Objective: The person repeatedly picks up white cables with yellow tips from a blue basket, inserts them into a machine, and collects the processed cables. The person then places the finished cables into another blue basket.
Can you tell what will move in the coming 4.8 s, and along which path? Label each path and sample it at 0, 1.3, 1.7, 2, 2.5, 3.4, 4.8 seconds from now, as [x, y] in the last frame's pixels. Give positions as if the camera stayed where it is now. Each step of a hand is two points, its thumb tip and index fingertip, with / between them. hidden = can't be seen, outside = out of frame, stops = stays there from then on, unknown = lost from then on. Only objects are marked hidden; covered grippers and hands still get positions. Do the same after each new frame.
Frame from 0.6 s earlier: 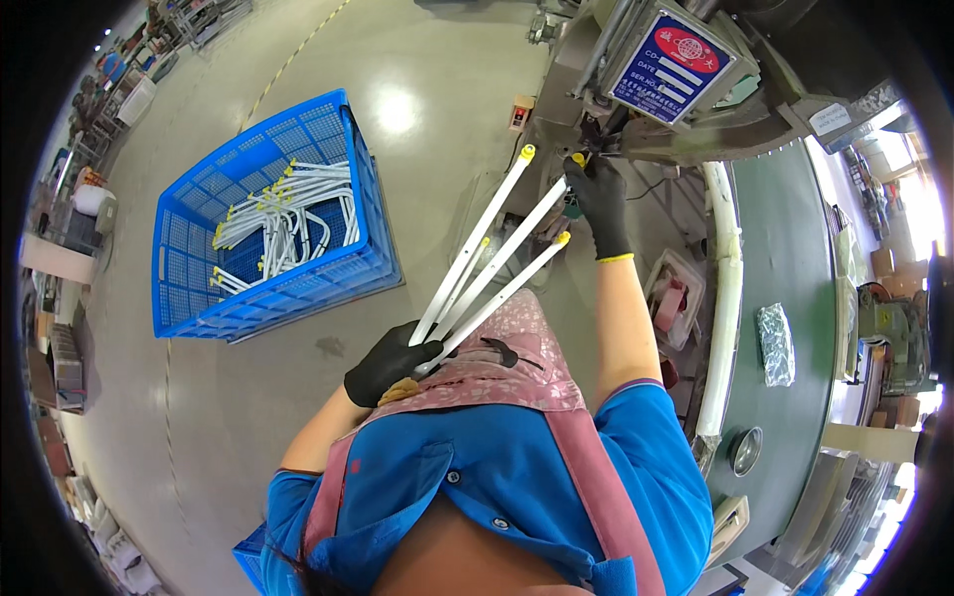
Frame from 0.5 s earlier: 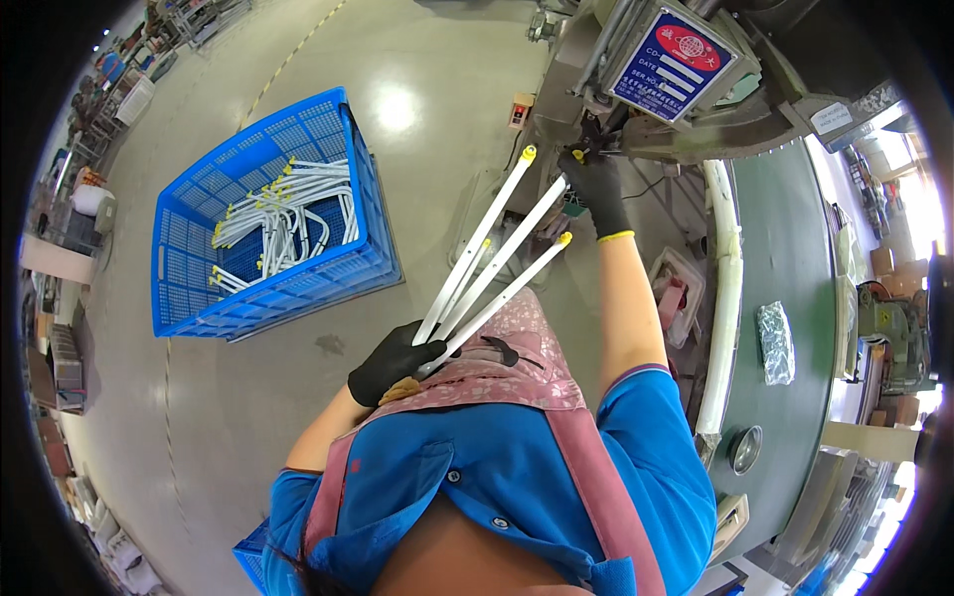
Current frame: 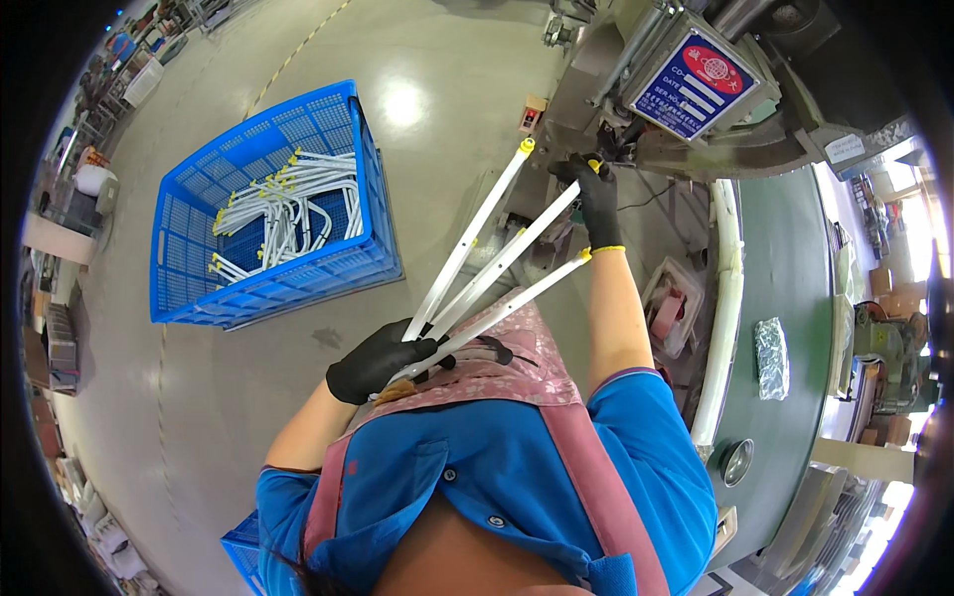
bunch of white rods with yellow tips: [489, 276] [489, 278] [498, 273] [496, 273] [496, 258] [480, 268] [388, 406]
left hand: [436, 345]/[449, 342] [440, 349]/[447, 347] [438, 352]/[449, 342] [438, 354]/[447, 343] [437, 353]/[448, 339] [431, 357]/[438, 341] [469, 437]/[424, 395]
right hand: [574, 162]/[568, 162] [563, 172]/[562, 183] [580, 240]/[578, 241] [585, 225]/[579, 226] [589, 179]/[588, 169] [574, 187]/[572, 183] [474, 378]/[461, 397]

